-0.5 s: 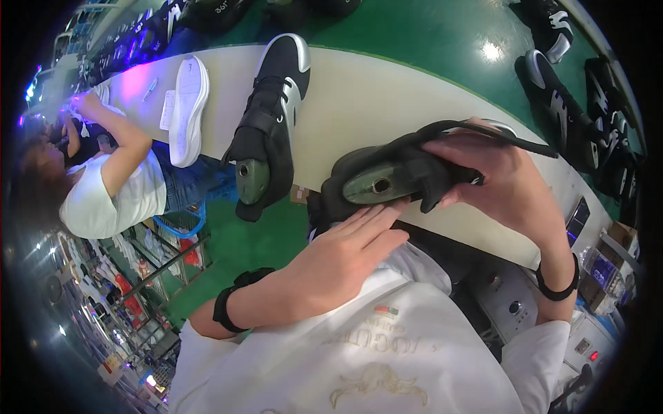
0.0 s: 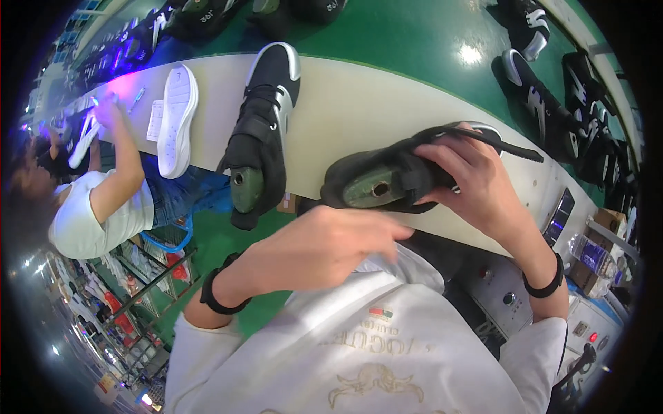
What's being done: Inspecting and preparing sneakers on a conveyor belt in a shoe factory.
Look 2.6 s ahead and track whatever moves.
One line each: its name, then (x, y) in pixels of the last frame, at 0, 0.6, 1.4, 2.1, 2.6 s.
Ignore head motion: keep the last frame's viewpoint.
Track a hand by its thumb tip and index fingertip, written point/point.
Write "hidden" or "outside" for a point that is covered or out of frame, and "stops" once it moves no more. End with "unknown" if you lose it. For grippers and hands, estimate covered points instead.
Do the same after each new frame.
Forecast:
black and silver sneaker with strap: (409, 173) (427, 152) (421, 141) (418, 136) (407, 130)
left hand: (364, 255)/(376, 257) (407, 153)/(407, 120) (396, 104)/(388, 81) (385, 93)/(368, 84) (380, 82)/(366, 82)
right hand: (427, 196)/(423, 151) (457, 87)/(454, 65) (448, 84)/(429, 88) (417, 83)/(414, 95) (381, 133)/(388, 120)

